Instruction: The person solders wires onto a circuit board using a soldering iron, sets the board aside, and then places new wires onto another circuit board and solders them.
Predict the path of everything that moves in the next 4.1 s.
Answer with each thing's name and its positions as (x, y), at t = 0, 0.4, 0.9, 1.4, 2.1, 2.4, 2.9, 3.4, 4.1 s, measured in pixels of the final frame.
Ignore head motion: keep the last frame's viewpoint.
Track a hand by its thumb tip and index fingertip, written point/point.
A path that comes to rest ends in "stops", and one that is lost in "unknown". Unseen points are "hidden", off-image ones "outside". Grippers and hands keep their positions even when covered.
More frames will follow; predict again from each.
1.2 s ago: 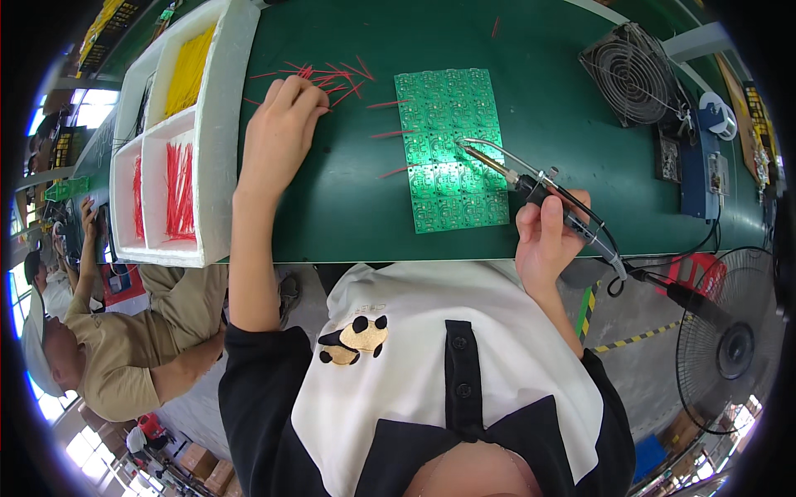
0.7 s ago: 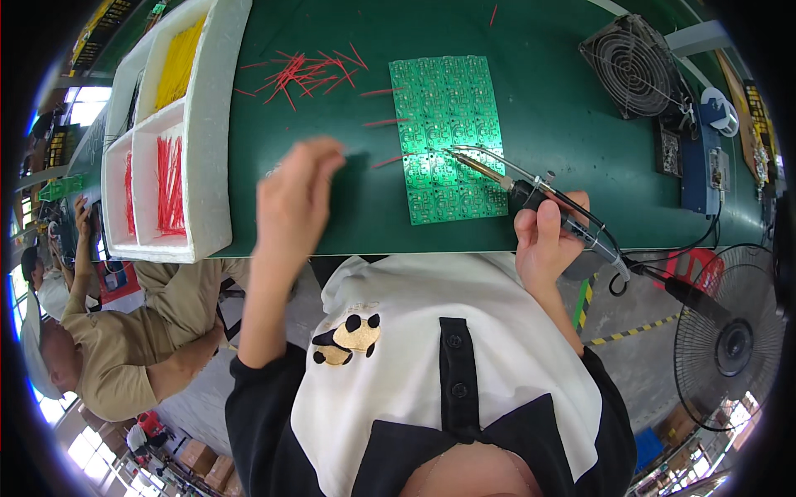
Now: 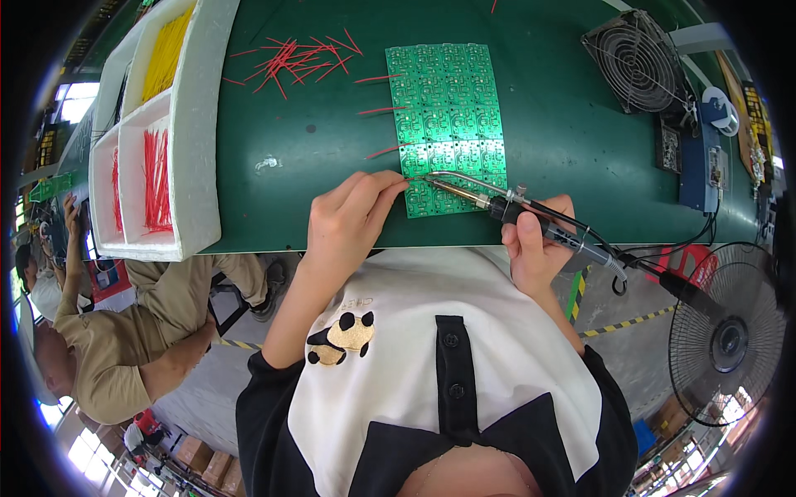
soldering iron with solder feeder: (510, 211) (507, 212) (548, 195) (531, 188) (504, 191) (492, 204) (489, 204) (497, 200) (577, 127)
green circuit board: (446, 129) (446, 129) (446, 129) (446, 129) (423, 95) stops
short red wire: (409, 180) (410, 181) (362, 147) stops
left hand: (398, 186)/(393, 182) (397, 186)/(392, 186) (393, 185)/(391, 175) (325, 72)/(317, 69) (361, 193)/(363, 181) (361, 191)/(363, 179) (361, 194)/(365, 179) (361, 193)/(364, 178) (301, 65)/(297, 62)
right hand: (521, 214)/(532, 214) (516, 215)/(529, 214) (575, 200)/(563, 198) (552, 194)/(550, 191) (531, 193)/(529, 191) (504, 203)/(513, 203) (500, 204)/(511, 205) (521, 204)/(522, 202) (602, 134)/(590, 133)

